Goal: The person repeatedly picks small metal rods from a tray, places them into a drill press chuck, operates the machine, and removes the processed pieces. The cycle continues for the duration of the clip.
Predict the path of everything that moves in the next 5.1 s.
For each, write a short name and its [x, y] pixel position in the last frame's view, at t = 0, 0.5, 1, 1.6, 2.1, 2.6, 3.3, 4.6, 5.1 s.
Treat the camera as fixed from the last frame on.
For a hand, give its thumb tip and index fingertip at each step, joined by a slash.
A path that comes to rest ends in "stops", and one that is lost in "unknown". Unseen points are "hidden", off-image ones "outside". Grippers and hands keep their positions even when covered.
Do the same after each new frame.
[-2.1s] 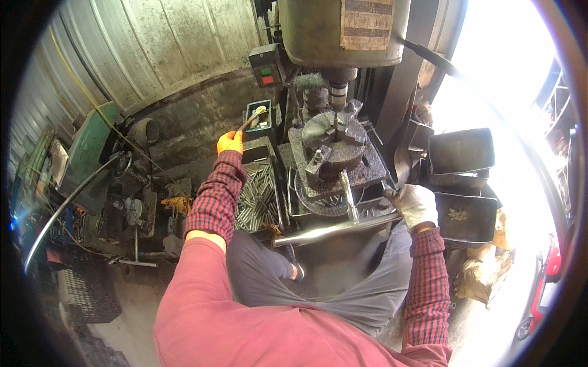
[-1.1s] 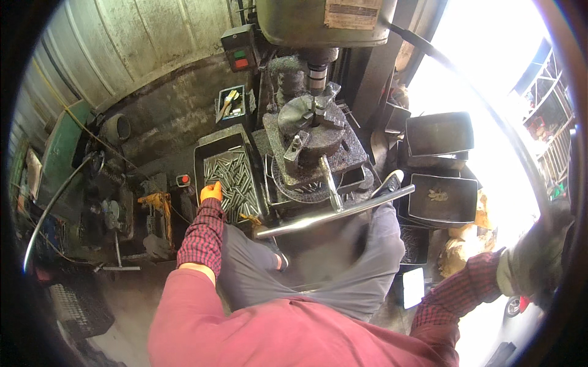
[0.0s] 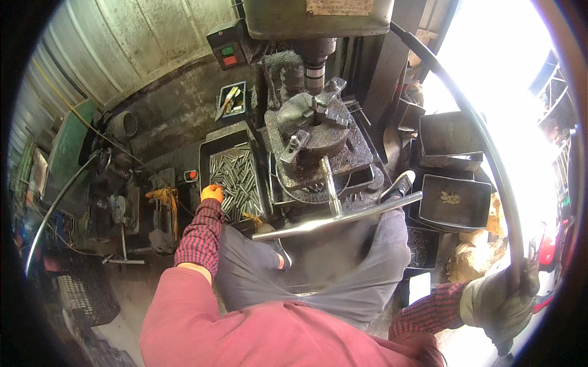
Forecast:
long drill press feed lever: [489, 147] [480, 140] [476, 152] [470, 153] [467, 145] [482, 142] [491, 142] hidden hidden
left hand: [218, 189]/[220, 188] [222, 187]/[223, 185] [226, 186]/[227, 182] [227, 186]/[228, 185] [230, 185]/[229, 183] [231, 183]/[230, 180] [232, 184]/[231, 180] [223, 179]/[219, 174] [211, 184]/[205, 178]
right hand: [518, 330]/[516, 320] [510, 332]/[505, 326] [502, 334]/[491, 334] [495, 333]/[484, 332] [503, 320]/[496, 308] [521, 311]/[512, 307] [520, 325]/[526, 301] unknown

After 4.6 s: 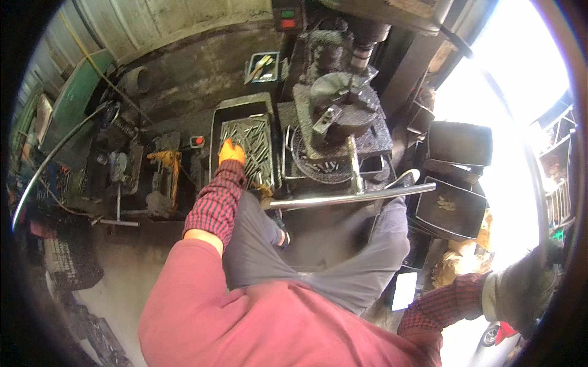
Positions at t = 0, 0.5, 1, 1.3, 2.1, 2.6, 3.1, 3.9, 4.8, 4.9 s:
long drill press feed lever: hidden hidden [530, 134] [530, 118] stops
steel T-handle chuck key: [358, 196] [358, 196] [358, 196] [358, 196] [359, 197] [358, 179] [356, 172] [365, 195] [359, 195] [364, 192]
small metal rod: hidden hidden hidden [299, 176] hidden hidden hidden [343, 75] [351, 82] [351, 83]
left hand: [236, 147]/[231, 142] [222, 150]/[216, 144] [225, 146]/[216, 138] [285, 180]/[285, 164] [329, 215]/[329, 187] [257, 147]/[253, 143] [254, 148]/[250, 145] [336, 74]/[333, 73] [347, 89]/[342, 86] [346, 89]/[341, 85]

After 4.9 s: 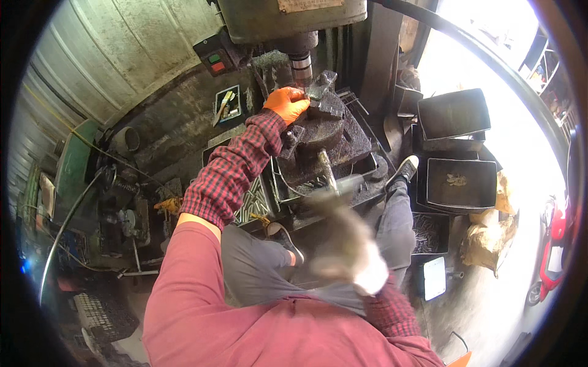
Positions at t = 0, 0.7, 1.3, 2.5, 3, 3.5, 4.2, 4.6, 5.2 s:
small wooden-handled brush: [222, 107] [222, 107] [222, 107] [225, 106] [241, 109] [255, 101] [220, 108] stops
long drill press feed lever: [501, 69] [501, 69] [501, 69] [501, 69] [501, 69] [501, 69] [504, 69] [492, 102] [481, 102]
small metal rod: [306, 97] [308, 98] [304, 110] stops
left hand: [309, 103]/[305, 100] [312, 102]/[306, 95] [256, 203]/[270, 203] [226, 118]/[213, 109] [218, 126]/[221, 120] [235, 111]/[237, 106] [208, 143]/[191, 142] [209, 187]/[203, 187] [228, 195]/[225, 194]
right hand: [318, 264]/[331, 207] [356, 201]/[367, 170] [378, 179]/[394, 186] [376, 178]/[403, 174] [388, 175]/[386, 174] [381, 173]/[394, 179] unknown

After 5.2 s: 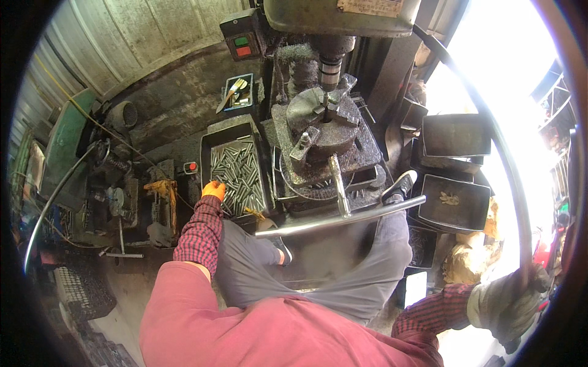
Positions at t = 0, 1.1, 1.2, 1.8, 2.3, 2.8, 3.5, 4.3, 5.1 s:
long drill press feed lever: [498, 138] [486, 147] [486, 148] [481, 151] [488, 155] [499, 161] [505, 154] [518, 149] [528, 129]
left hand: [223, 185]/[219, 184] [223, 185]/[218, 185] [223, 186]/[218, 185] [223, 185]/[217, 185] [225, 183]/[219, 182] [225, 183]/[221, 182] [225, 183]/[221, 181] [224, 182]/[221, 181] [281, 219]/[284, 201]
right hand: [537, 276]/[534, 293] [526, 276]/[513, 295] [529, 273]/[514, 293] [517, 277]/[498, 291] [523, 277]/[509, 290] [535, 264]/[510, 291] [530, 312]/[519, 309] unknown

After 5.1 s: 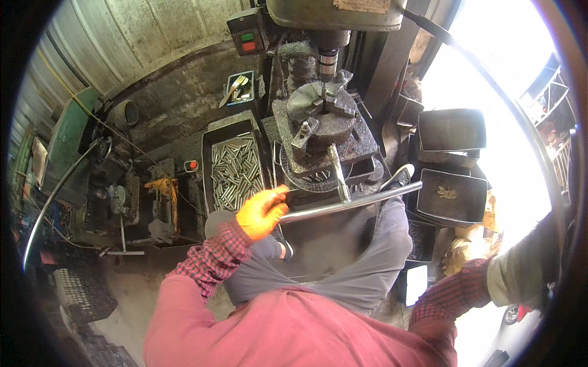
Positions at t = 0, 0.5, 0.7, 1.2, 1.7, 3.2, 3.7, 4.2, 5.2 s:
small metal rod: [288, 191] [290, 159] [291, 145] [293, 109] [325, 92] [317, 89] [322, 90] [321, 93] [324, 107]
left hand: [283, 208]/[285, 191] [295, 223]/[297, 209] [305, 223]/[305, 212] [304, 120]/[296, 111] [325, 98]/[318, 94] [316, 88]/[314, 86] [321, 99]/[318, 97] [320, 101]/[317, 98] [219, 111]/[205, 101]

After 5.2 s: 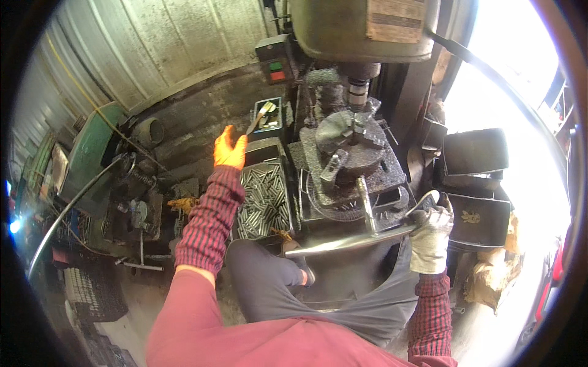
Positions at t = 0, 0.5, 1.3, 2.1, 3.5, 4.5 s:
small wooden-handled brush: [258, 117] [259, 114] [261, 129] [308, 116] [255, 117] [255, 117]
long drill press feed lever: [524, 106] [524, 106] [524, 106] [524, 106] [518, 153] [508, 161]
left hand: [246, 137]/[232, 126] [247, 122]/[245, 118] [250, 127]/[247, 126] [288, 125]/[288, 119] [239, 196]/[232, 198] [247, 204]/[242, 205]

